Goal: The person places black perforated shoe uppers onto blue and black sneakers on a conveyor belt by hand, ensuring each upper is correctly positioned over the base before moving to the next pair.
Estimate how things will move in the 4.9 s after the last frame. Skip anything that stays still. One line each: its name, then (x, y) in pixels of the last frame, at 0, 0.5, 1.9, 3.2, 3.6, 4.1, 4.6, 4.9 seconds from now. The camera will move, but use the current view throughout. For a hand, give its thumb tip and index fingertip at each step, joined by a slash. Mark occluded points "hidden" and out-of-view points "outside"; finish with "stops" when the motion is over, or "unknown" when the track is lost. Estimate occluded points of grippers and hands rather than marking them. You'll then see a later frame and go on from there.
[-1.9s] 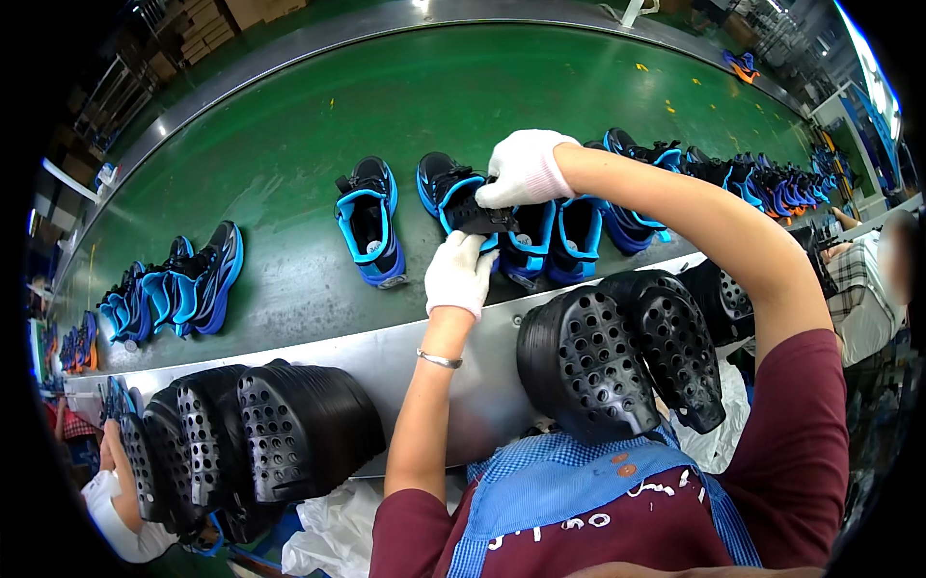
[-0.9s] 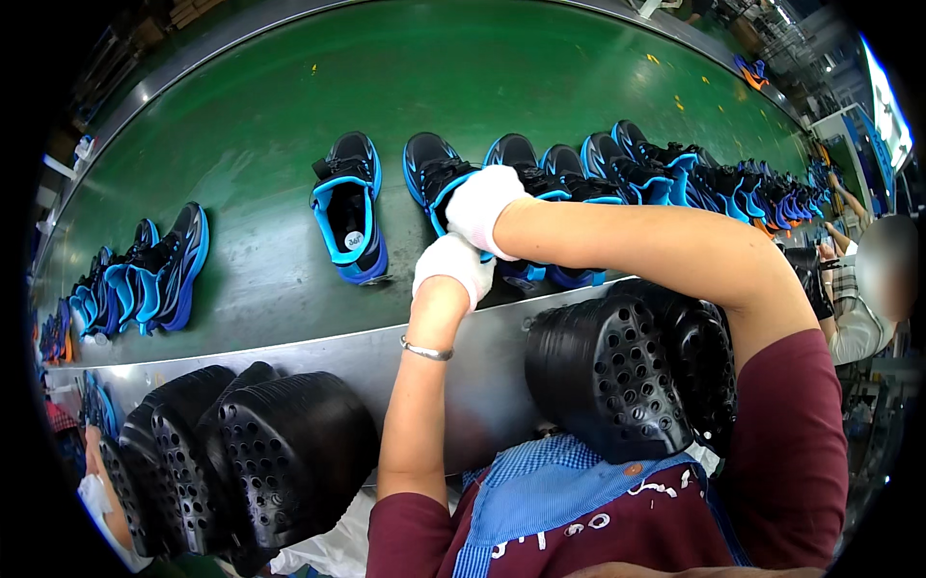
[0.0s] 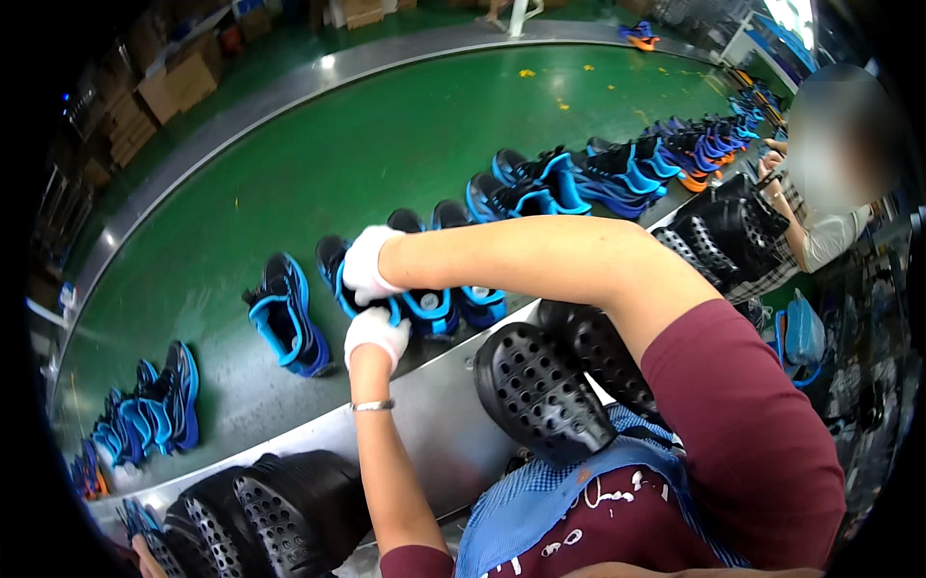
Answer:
black and blue sneaker: (422, 282) (422, 282) (422, 282) (422, 282) (407, 259) (405, 258) (404, 258) (420, 266)
black perforated shoe insert: hidden hidden (679, 265) (454, 280) (459, 263) hidden hidden hidden
left hand: (403, 321)/(389, 323) (437, 329)/(420, 309) (432, 304)/(428, 290) (412, 270)/(416, 263) (464, 307)/(449, 283) (465, 296)/(450, 285) (465, 296)/(452, 294) (413, 277)/(385, 240)
right hand: (363, 303)/(369, 285) (517, 313)/(502, 286) (698, 297)/(694, 256) (494, 280)/(508, 251) (481, 266)/(503, 236) (450, 268)/(451, 264) (438, 272)/(442, 265) (434, 271)/(447, 254)

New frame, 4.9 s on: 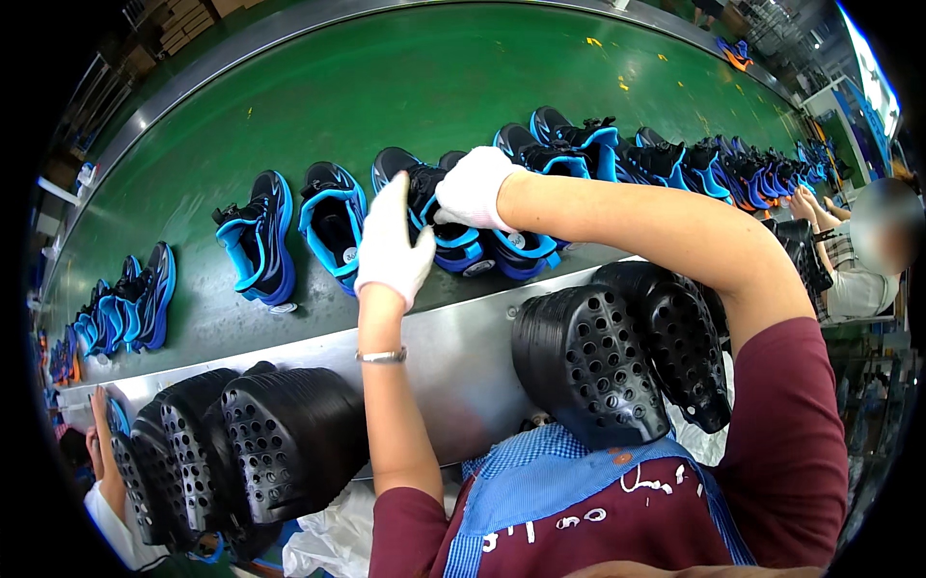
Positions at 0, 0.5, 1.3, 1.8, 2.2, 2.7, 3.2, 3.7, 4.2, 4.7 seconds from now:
black and blue sneaker: (430, 211) (428, 220) (420, 210) (425, 209) (472, 193) (472, 193) (437, 219) (432, 206) (431, 208) (416, 210)
black and blue sneaker: (506, 231) (506, 231) (506, 231) (506, 231) (504, 216) (567, 183) stops
black and blue sneaker: (653, 160) (653, 160) (653, 160) (653, 160) (653, 160) (679, 180) stops
left hand: (418, 222)/(396, 175) (410, 186)/(389, 170) (470, 255)/(454, 265) (466, 254)/(435, 255) (526, 277)/(509, 244) (504, 194)/(497, 151) (433, 203)/(398, 185) (416, 175)/(394, 176) (410, 183)/(384, 172) (412, 207)/(365, 186)
right hand: (443, 220)/(463, 205) (450, 223)/(455, 216) (434, 218)/(443, 206) (454, 203)/(468, 190) (594, 245)/(566, 210) (665, 189)/(659, 173) (736, 233)/(731, 215) (761, 280)/(759, 264) (753, 288)/(751, 272) (757, 293)/(754, 278)

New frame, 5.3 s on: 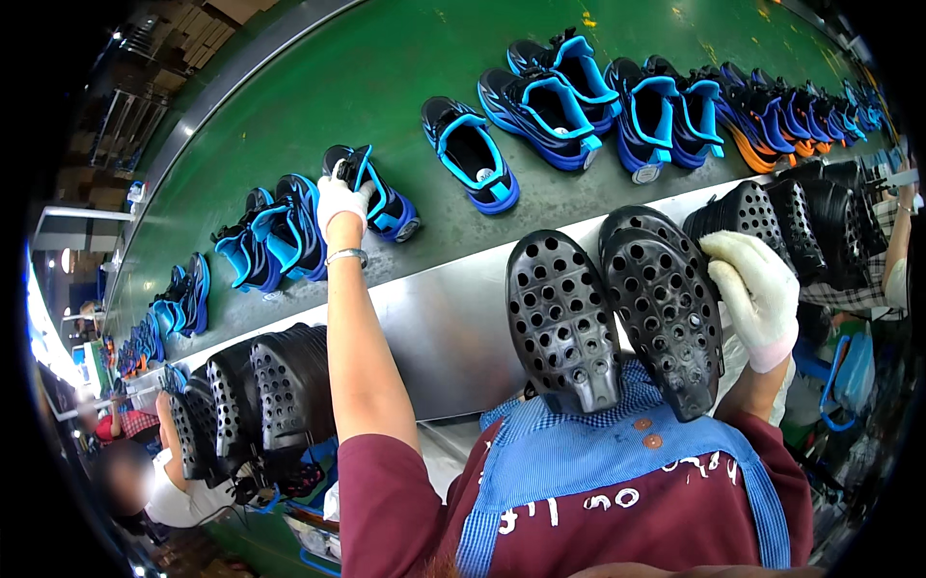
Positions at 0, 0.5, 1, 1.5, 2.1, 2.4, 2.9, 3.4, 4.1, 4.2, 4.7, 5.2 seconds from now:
black and blue sneaker: (469, 155) (469, 155) (469, 155) (524, 151) (558, 163) (558, 163) (558, 163) (558, 163) (482, 131) (481, 130) (479, 134) (427, 141)
black perforated shoe insert: (799, 224) (799, 224) (799, 224) (800, 229) (827, 222) (826, 218) (498, 136) (528, 157) hidden hidden hidden hidden
left hand: (373, 184)/(340, 173) (362, 190)/(356, 180) (449, 216)/(435, 179) (493, 179)/(487, 160) (483, 156)/(474, 124) (482, 162)/(475, 132) (482, 119)/(510, 86) (523, 170)/(523, 157) (550, 180)/(532, 164) (548, 175)/(534, 167) (545, 164)/(529, 169) (461, 168)/(448, 126)
right hand: (720, 269)/(716, 246) (782, 308)/(783, 290) (827, 276)/(830, 263) (795, 266)/(814, 250) (823, 263)/(840, 248) (829, 253)/(845, 236) (579, 168)/(593, 129) (567, 161)/(594, 148) (507, 142)/(513, 140) (501, 148)/(510, 143) (497, 143)/(498, 139) (573, 83)/(556, 77)

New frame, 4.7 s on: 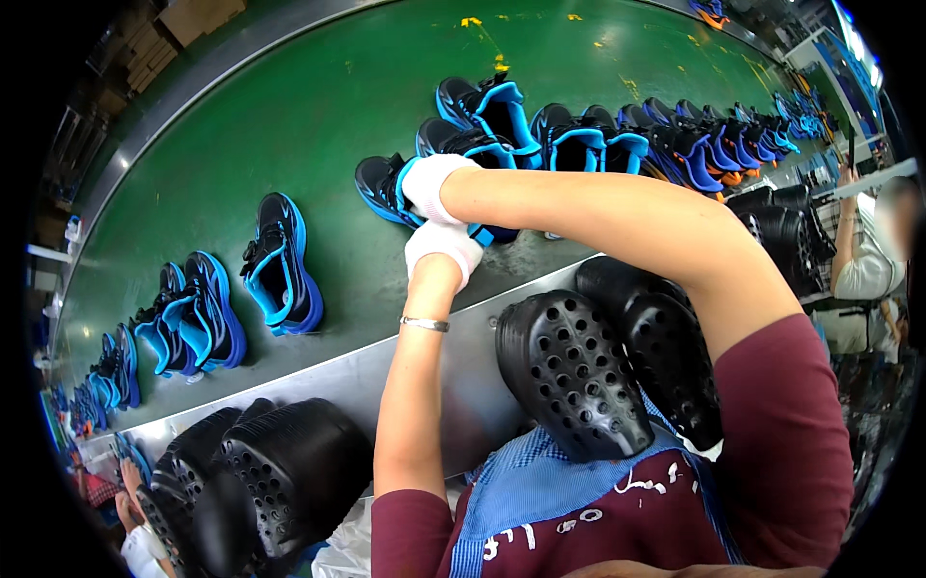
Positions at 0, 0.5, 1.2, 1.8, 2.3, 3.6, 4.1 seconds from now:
black and blue sneaker: (409, 197) (358, 207) (340, 216) stops
black and blue sneaker: (466, 149) (466, 149) (476, 164) (511, 177) (491, 183) hidden (490, 182)
black and blue sneaker: (488, 116) (488, 116) (485, 115) (586, 173) (580, 196) stops
black perforated shoe insert: (723, 286) (723, 286) hidden hidden (757, 272) (561, 204) (539, 225)
left hand: (481, 226)/(464, 231) (392, 240)/(377, 193) (485, 174)/(478, 184) (531, 193)/(509, 197) (510, 236)/(490, 229) (532, 150)/(558, 136) (504, 231)/(498, 226)
right hand: (430, 207)/(430, 202) (513, 138)/(495, 132) (528, 179)/(519, 168) (632, 208)/(623, 197) (767, 282)/(766, 265) (637, 241)/(628, 192) (581, 234)/(597, 218)

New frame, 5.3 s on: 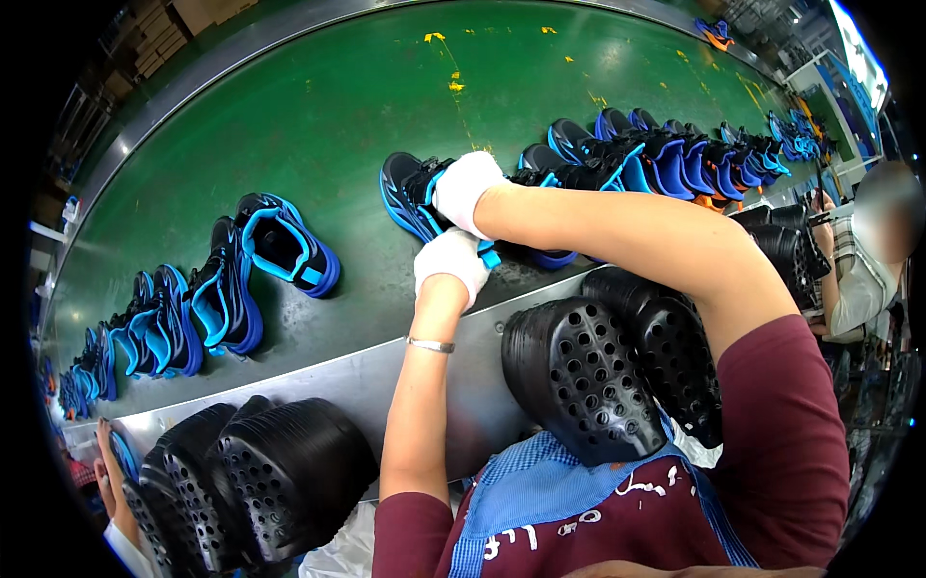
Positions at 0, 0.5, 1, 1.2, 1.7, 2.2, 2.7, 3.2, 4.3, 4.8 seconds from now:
black and blue sneaker: (427, 204) (426, 208) (445, 220) (429, 221) (421, 220) (413, 221) (435, 208) (413, 209) (402, 212) (402, 212)
black perforated shoe insert: (777, 277) (777, 277) (777, 277) (777, 277) (777, 277) (777, 277) (777, 277) (789, 271) (579, 212) (542, 207)
left hand: (491, 252)/(470, 247) (490, 254)/(472, 256) (441, 256)/(431, 223) (420, 215)/(387, 207) (419, 225)/(398, 218) (408, 220)/(385, 219) (443, 227)/(394, 204) (412, 258)/(393, 230) (595, 224)/(580, 173) (539, 212)/(529, 197)
right hand: (469, 212)/(461, 205) (454, 207)/(450, 201) (590, 241)/(610, 220) (718, 283)/(720, 269) (737, 304)/(737, 293) (754, 296)/(752, 287) (779, 299)/(782, 291) (766, 286)/(778, 273) (651, 255)/(643, 206) (592, 226)/(597, 203)

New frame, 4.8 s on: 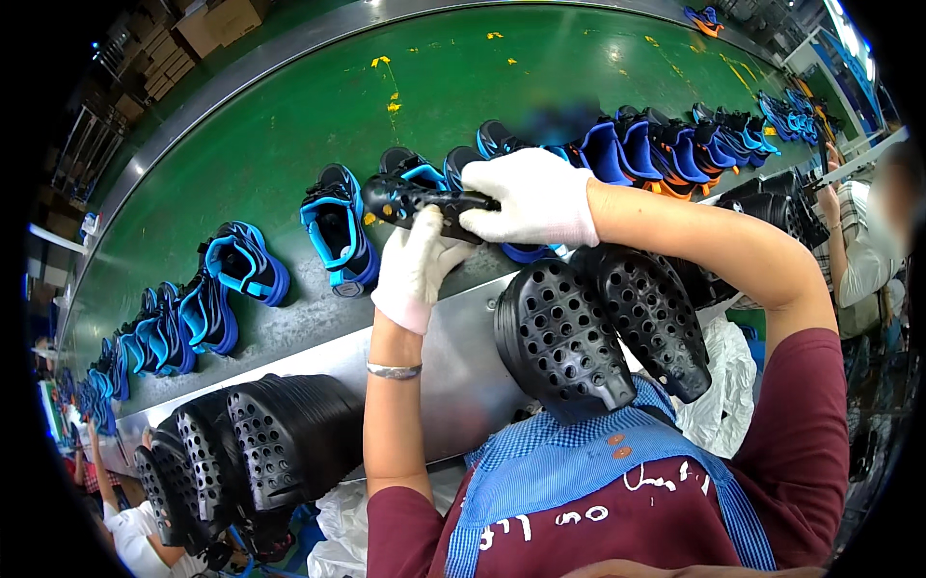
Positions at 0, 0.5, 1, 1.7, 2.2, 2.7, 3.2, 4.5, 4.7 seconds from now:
black and blue sneaker: (417, 181) (421, 186) (421, 188) (413, 192) (422, 188) (440, 200) (444, 192) stops
black and blue sneaker: (496, 210) (496, 210) (496, 210) (496, 210) (496, 210) (496, 210) (512, 194) (584, 189) (584, 189)
black perforated shoe insert: (431, 208) (441, 190) (438, 193) hidden hidden hidden hidden hidden hidden
black perforated shoe insert: (704, 255) (704, 255) hidden hidden hidden hidden (735, 237) (769, 231) (740, 187)
left hand: (430, 213)/(436, 200) (473, 233)/(464, 219) (472, 235)/(463, 226) (475, 239)/(460, 235) (475, 239)/(460, 241) (453, 238)/(435, 219) (511, 244)/(501, 222) (486, 201)/(475, 177) (557, 131)/(560, 122)
right hand: (471, 219)/(490, 196) (462, 191)/(482, 182) (456, 189)/(473, 186) (451, 207)/(439, 200) (442, 198)/(439, 191) (648, 179)/(645, 169) (749, 274)/(753, 243) (776, 271)/(785, 247) (768, 235)/(774, 194)

